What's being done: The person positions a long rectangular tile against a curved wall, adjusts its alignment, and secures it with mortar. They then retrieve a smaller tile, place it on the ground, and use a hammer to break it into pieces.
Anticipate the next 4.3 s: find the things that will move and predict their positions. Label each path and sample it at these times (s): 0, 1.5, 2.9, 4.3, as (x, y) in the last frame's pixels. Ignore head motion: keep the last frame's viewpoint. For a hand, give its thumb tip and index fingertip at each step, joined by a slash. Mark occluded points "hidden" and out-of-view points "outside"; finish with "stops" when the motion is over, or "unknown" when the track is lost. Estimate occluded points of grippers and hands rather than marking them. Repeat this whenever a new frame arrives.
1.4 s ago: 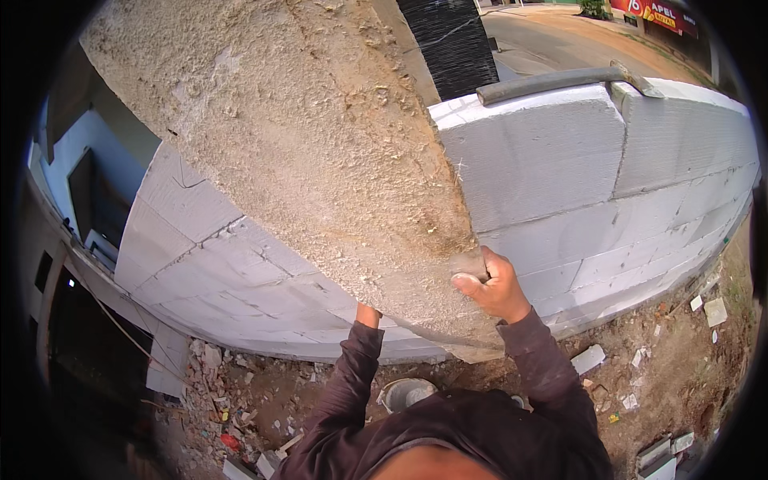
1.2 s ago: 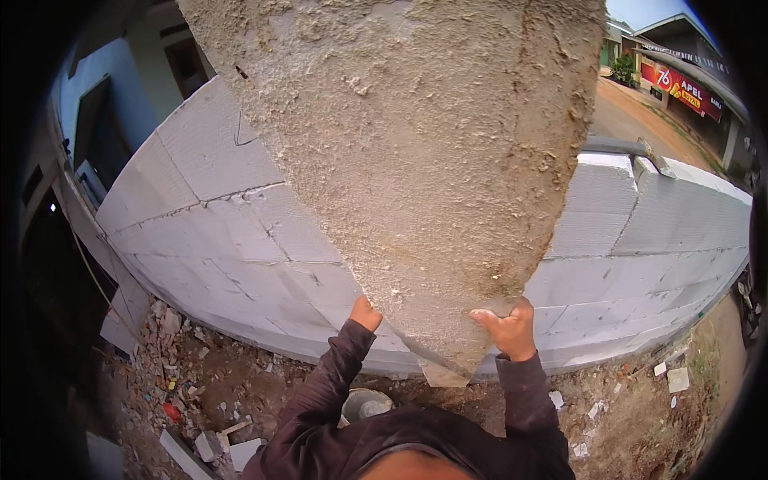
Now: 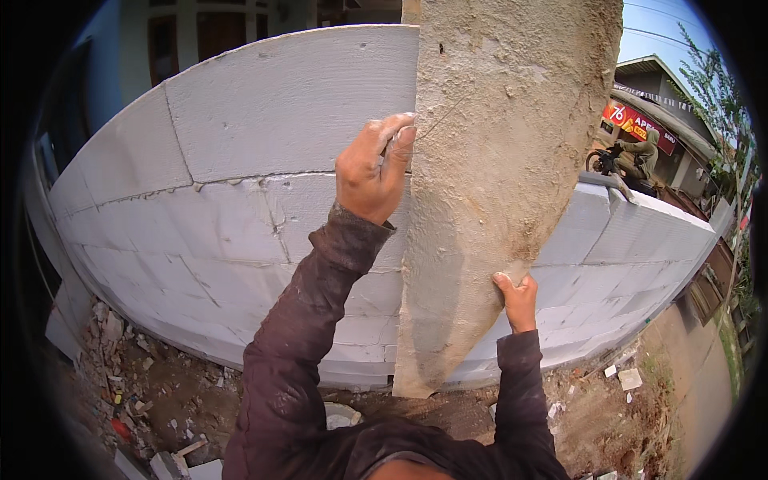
long cement-crusted wooden plank: (492, 180) (484, 143) (503, 155) (482, 196)
thin metal tie wire: (432, 127) (616, 146) (572, 131) (590, 137)
left hand: (408, 134)/(408, 118) (597, 159)/(610, 137) (603, 125)/(598, 113) (607, 162)/(609, 152)
right hand: (499, 275)/(501, 270) (647, 163)/(644, 161) (602, 214)/(607, 215) (626, 162)/(622, 144)

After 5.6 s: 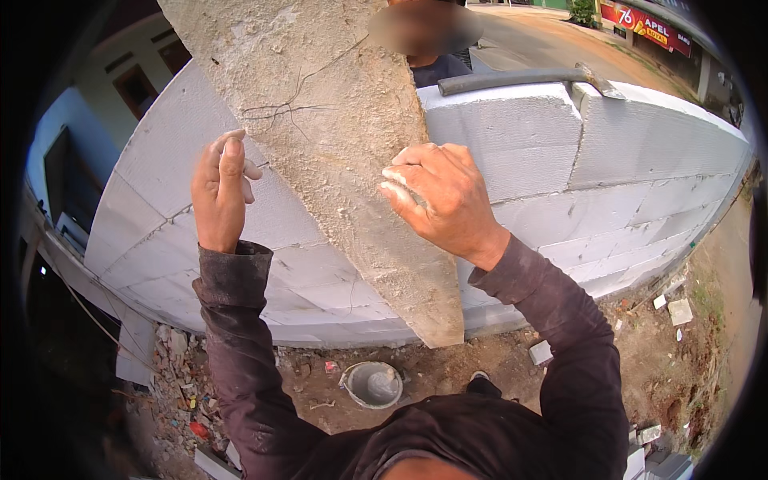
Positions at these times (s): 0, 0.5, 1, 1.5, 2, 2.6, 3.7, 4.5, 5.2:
short white concrete block: (283, 468) (283, 468) (283, 468) (283, 468) (283, 468) (283, 468) (318, 473) outside outside
left hand: (235, 149)/(246, 146) (331, 451)/(332, 454) outside outside outside (285, 477)/(292, 479) outside outside (334, 454)/(338, 445)
right hand: (392, 189)/(397, 177) (450, 326)/(450, 300) (351, 445)/(352, 441) (305, 468)/(311, 467) (238, 466)/(243, 465) (273, 461)/(276, 456) outside/(292, 479) outside outside

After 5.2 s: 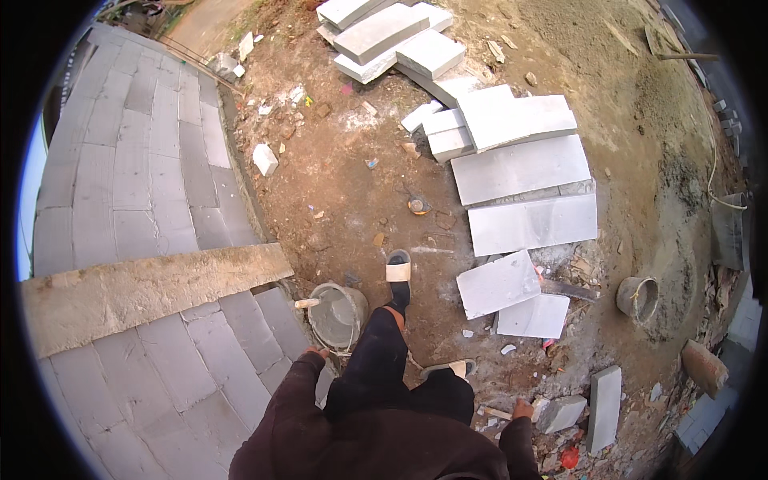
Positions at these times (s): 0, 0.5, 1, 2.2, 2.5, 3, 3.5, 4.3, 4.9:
long cement-crusted wooden plank: (144, 294) (144, 294) (144, 294) (144, 294) (144, 294) (144, 294) (239, 279) (241, 271) (233, 269)
left hand: (332, 347)/(322, 346) (205, 174)/(212, 179) (190, 93)/(191, 101) (202, 235)/(216, 250) (201, 293)/(217, 299) (262, 295)/(273, 294) (294, 299)/(298, 301) (296, 292)/(300, 292) (276, 298)/(276, 296)
right hand: (518, 397)/(519, 402) (394, 191)/(398, 205) (338, 36)/(345, 36) (165, 110)/(171, 110) (147, 212)/(153, 209) (201, 262)/(199, 259) (276, 268)/(271, 264) (282, 269)/(279, 266) (261, 266)/(264, 267)

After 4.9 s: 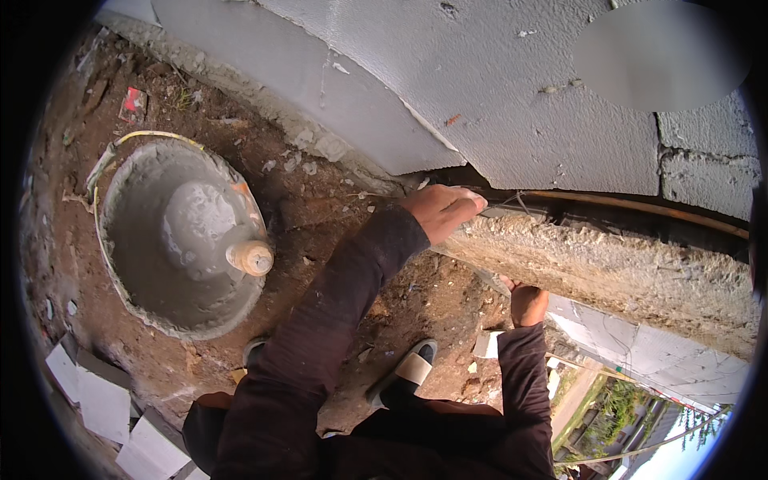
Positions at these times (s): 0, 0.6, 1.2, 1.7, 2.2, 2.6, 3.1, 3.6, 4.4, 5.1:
long cement-crusted wooden plank: (648, 282) (622, 259) (610, 237) (560, 201) (580, 67) (692, 119) hidden (557, 80) (588, 247) (579, 233)
thin metal tie wire: (504, 202) (492, 217) hidden hidden hidden hidden hidden hidden hidden hidden
left hand: (475, 207)/(474, 203) (466, 228)/(452, 220) (490, 285)/(474, 238) (505, 263)/(487, 218) (553, 250)/(541, 239) (555, 244)/(554, 250) (570, 259)/(566, 249) (503, 284)/(495, 257) (369, 218)/(358, 203) (379, 209)/(367, 193)
right hand: (546, 277)/(532, 262) (499, 295)/(505, 289) (489, 293)/(499, 309) (503, 282)/(512, 296) (548, 286)/(544, 278) (548, 284)/(545, 270) (555, 279)/(547, 275) (545, 296)/(546, 284) (439, 256)/(449, 258) (453, 251)/(458, 256)

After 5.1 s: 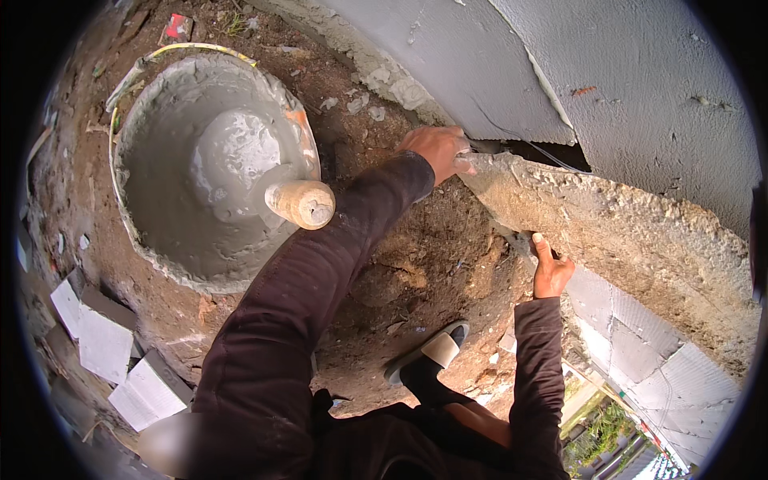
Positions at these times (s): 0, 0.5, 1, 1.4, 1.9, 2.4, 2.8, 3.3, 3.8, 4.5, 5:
long cement-crusted wooden plank: (648, 246) (613, 217) (580, 190) (629, 234) (621, 239) (626, 224) (662, 237) (661, 210) (659, 195) (701, 212) (708, 269)
thin metal tie wire: hidden hidden hidden (424, 160) (445, 168) (433, 150) (434, 140) (424, 150) (413, 141) (429, 126) (428, 126)
left hand: (472, 166)/(458, 145) (479, 162)/(468, 141) (478, 153)/(469, 126) (468, 187)/(463, 186) (478, 184)/(473, 188) (470, 173)/(469, 167) (469, 163)/(464, 155) (466, 162)/(457, 156) (474, 150)/(458, 149) (486, 147)/(461, 139) (472, 162)/(445, 140)
right hand: (539, 235)/(541, 241) (544, 228)/(547, 231) (546, 218)/(548, 227) (554, 232)/(555, 255) (553, 242)/(555, 255) (549, 224)/(552, 234) (556, 250)/(557, 245) (555, 232)/(557, 233) (548, 213)/(552, 230) (559, 217)/(565, 248) (548, 236)/(554, 260)

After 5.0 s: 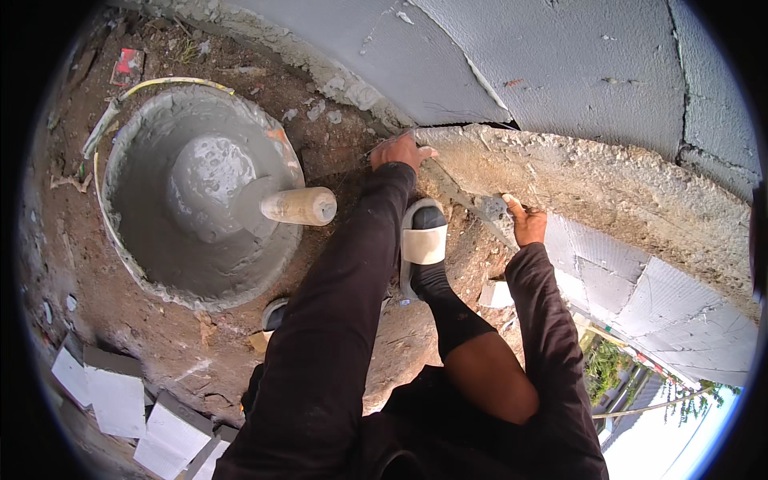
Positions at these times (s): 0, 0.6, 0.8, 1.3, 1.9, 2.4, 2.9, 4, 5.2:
long cement-crusted wooden plank: (636, 204) (648, 214) (668, 224) (635, 176) stops
thin metal tie wire: (394, 128) (395, 129) (408, 126) (438, 120) (440, 126) (445, 126) (449, 128) (498, 171) (496, 180)
left hand: (436, 152)/(409, 136) (430, 148)/(412, 147) (461, 132)/(441, 112) (447, 92)/(432, 89) (448, 106)/(435, 100) (452, 120)/(439, 118) (455, 124)/(446, 119) (502, 152)/(479, 147) (508, 162)/(497, 175)
right hand: (507, 200)/(516, 218) (516, 191)/(520, 200) (528, 196)/(532, 204) (517, 203)/(513, 207) (514, 190)/(510, 199) (514, 190)/(509, 202) (516, 191)/(512, 199) (506, 178)/(499, 183) (499, 182)/(490, 181)

